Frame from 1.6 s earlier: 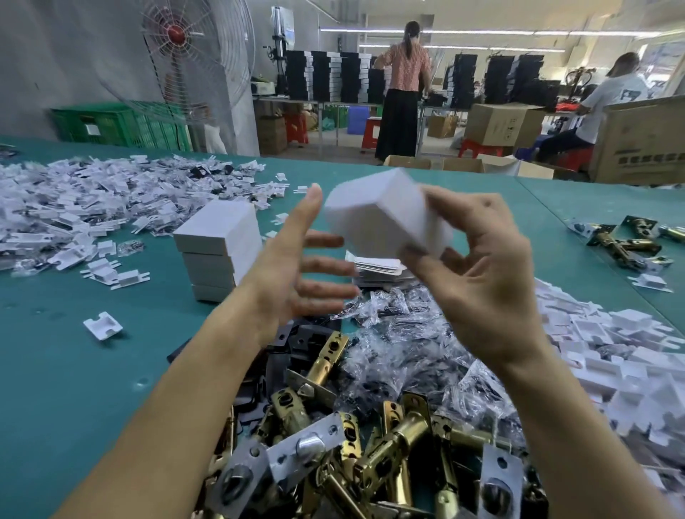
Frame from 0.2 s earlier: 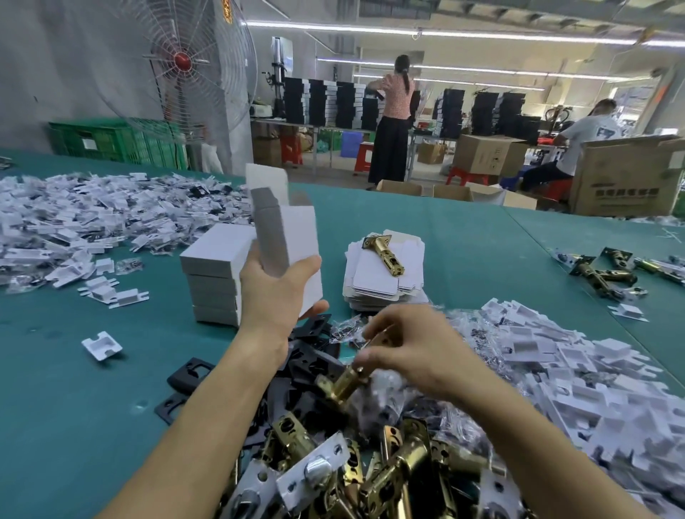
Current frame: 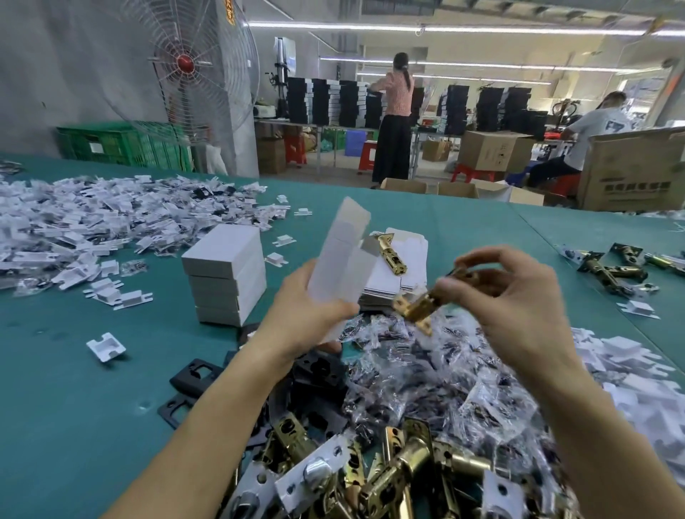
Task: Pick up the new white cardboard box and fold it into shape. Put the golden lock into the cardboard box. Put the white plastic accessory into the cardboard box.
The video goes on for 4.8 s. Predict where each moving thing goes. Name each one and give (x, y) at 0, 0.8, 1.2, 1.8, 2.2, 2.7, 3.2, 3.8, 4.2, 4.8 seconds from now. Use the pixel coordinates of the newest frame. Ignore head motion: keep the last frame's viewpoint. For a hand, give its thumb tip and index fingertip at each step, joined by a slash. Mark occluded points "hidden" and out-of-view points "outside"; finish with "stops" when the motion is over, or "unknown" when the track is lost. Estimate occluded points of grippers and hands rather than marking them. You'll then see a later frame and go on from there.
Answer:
white cardboard box: (342, 262) (386, 302) (386, 292) (335, 249) (337, 243) (375, 269) (370, 281) (372, 284) (330, 238) (314, 242)
golden lock latch: (430, 301) (419, 284) hidden hidden hidden hidden hidden hidden hidden hidden
left hand: (360, 305)/(344, 268) (391, 354)/(399, 319) (394, 345)/(401, 307) (364, 279)/(362, 251) (376, 298)/(375, 267) (392, 325)/(380, 306) (396, 326)/(385, 298) (393, 329)/(386, 298) (360, 280)/(341, 255) (348, 272)/(333, 250)
right hand: (433, 284)/(449, 262) (421, 278)/(414, 265) (417, 269)/(404, 254) (541, 326)/(520, 310) (537, 364)/(546, 366) (475, 276)/(483, 251) (401, 239)/(385, 234) (406, 254)/(384, 250) (421, 208)/(414, 217) (338, 389)/(319, 370)

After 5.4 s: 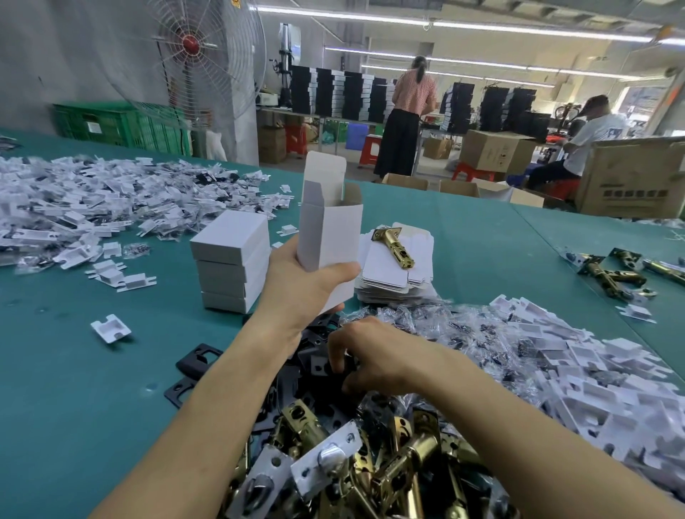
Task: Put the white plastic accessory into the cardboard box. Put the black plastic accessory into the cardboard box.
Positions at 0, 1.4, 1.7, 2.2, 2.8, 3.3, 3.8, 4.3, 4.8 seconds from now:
white cardboard box: (330, 235) (391, 269) (386, 274) (390, 279) (368, 256) (385, 285) (383, 281) (409, 307) (409, 338)
left hand: (358, 266)/(344, 241) (406, 328)/(402, 300) (404, 328)/(404, 300) (403, 328)/(405, 297) (392, 295)/(380, 277) (404, 326)/(401, 304) (404, 322)/(402, 301) (418, 341)/(425, 317) (418, 327)/(406, 312)
right hand: (343, 385)/(336, 371) (423, 233)/(424, 228) (402, 245)/(392, 240) (417, 254)/(383, 253) (414, 331)/(407, 313) (398, 243)/(395, 223) (392, 258)/(381, 257) (436, 304)/(425, 291) (430, 314)/(414, 295)

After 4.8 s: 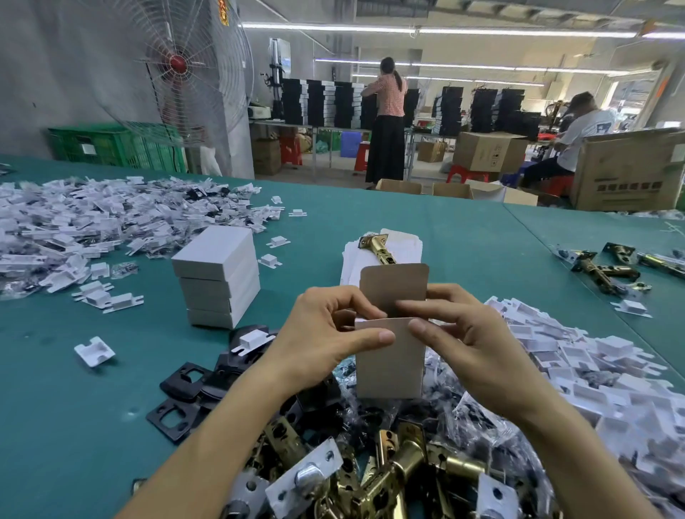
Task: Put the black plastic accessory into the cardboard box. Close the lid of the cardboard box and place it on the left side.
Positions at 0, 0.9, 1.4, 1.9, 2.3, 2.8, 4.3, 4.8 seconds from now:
white cardboard box: (390, 348) (395, 353) (388, 352) (386, 352) (411, 281) (380, 267) (216, 233) (212, 234)
left hand: (397, 337)/(384, 321) (385, 320)/(375, 297) (369, 314)/(375, 307) (379, 331)/(371, 318) (389, 291)/(380, 280) (353, 255)/(338, 252) (241, 249)/(173, 238) (355, 259)/(347, 260)
right hand: (410, 322)/(393, 304) (413, 318)/(408, 306) (408, 318)/(406, 307) (398, 341)/(388, 310) (441, 281)/(440, 244) (409, 290)/(430, 241) (383, 329)/(369, 318) (417, 277)/(397, 283)

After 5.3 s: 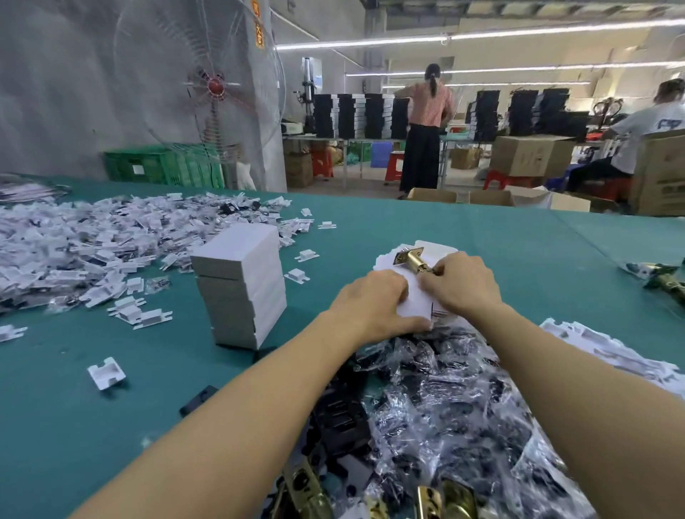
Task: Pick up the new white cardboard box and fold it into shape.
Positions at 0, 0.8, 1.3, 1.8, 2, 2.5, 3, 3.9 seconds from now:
golden lock latch: (417, 262) (467, 240) (455, 254) (456, 254) (457, 253) (466, 255) (477, 250) (417, 263)
white cardboard box: (412, 291) (426, 276) (427, 275) (425, 275) (423, 273) (425, 273) (425, 271) (378, 214)
left hand: (429, 322)/(398, 303) (423, 281)/(403, 296) (448, 303)/(424, 293) (448, 303)/(422, 295) (447, 298)/(423, 302) (448, 298)/(421, 297) (425, 295)/(426, 292) (336, 224)/(340, 237)
right hand: (424, 274)/(442, 288) (461, 249)/(458, 266) (452, 267)/(454, 279) (452, 268)/(453, 280) (454, 266)/(453, 280) (460, 263)/(460, 276) (472, 260)/(470, 278) (421, 275)/(437, 283)

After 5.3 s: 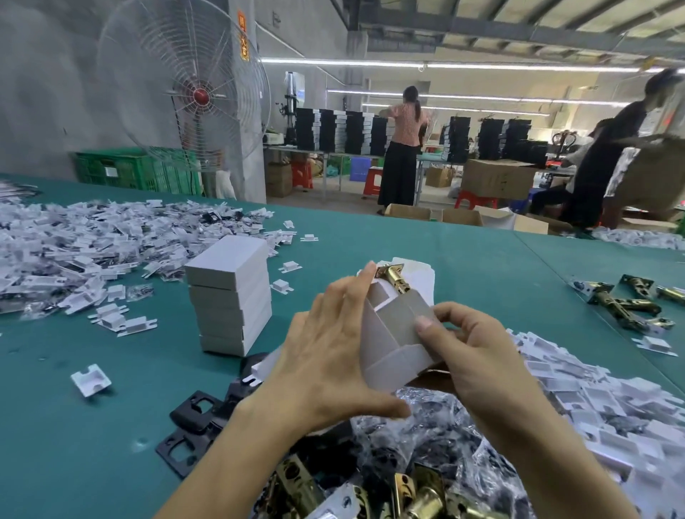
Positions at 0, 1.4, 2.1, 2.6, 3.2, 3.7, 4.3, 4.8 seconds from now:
white cardboard box: (387, 337) (382, 326) (376, 336) (367, 319) (372, 332) (380, 272) (336, 281) (329, 292)
left hand: (411, 415)/(375, 258) (382, 371)/(386, 297) (380, 380)/(377, 295) (396, 361)/(368, 277) (376, 350)/(371, 299) (344, 253)/(380, 295) (375, 272)/(364, 270) (391, 307)/(351, 284)
right hand: (417, 318)/(409, 329) (432, 293)/(434, 286) (385, 326)/(392, 328) (368, 346)/(375, 311) (357, 348)/(367, 346) (407, 325)/(432, 248) (361, 339)/(356, 296) (351, 359)/(334, 332)

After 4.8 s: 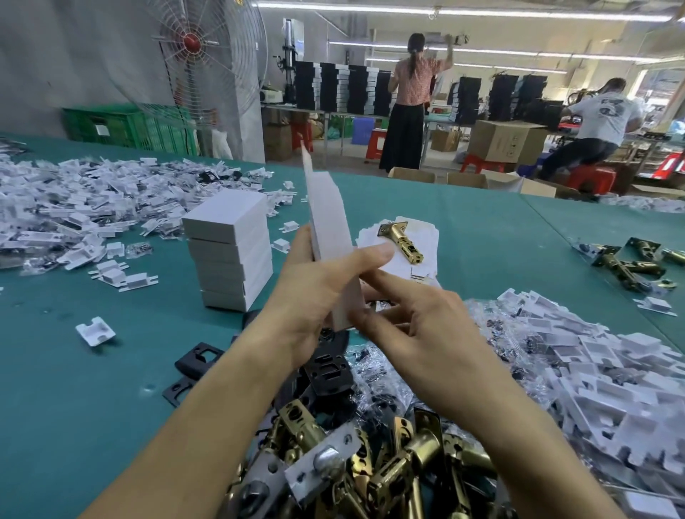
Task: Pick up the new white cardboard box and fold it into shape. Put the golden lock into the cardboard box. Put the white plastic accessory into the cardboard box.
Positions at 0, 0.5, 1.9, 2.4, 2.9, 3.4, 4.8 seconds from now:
white cardboard box: (332, 241) (297, 212) (396, 282) (388, 268) (351, 231) (362, 237) (379, 253)
golden lock latch with silver plate: (316, 448) (293, 413) (449, 249) hidden hidden hidden hidden
left hand: (396, 256)/(354, 235) (350, 227)/(283, 207) (389, 341)/(396, 318) (390, 323)/(399, 261) (377, 250)/(377, 233) (386, 258)/(388, 243) (395, 287)/(391, 276)
right hand: (354, 308)/(336, 281) (267, 429)/(312, 413) (439, 246)/(460, 212) (440, 236)/(416, 236) (601, 381)/(561, 354) (577, 399)/(592, 401) (416, 197)/(409, 194)

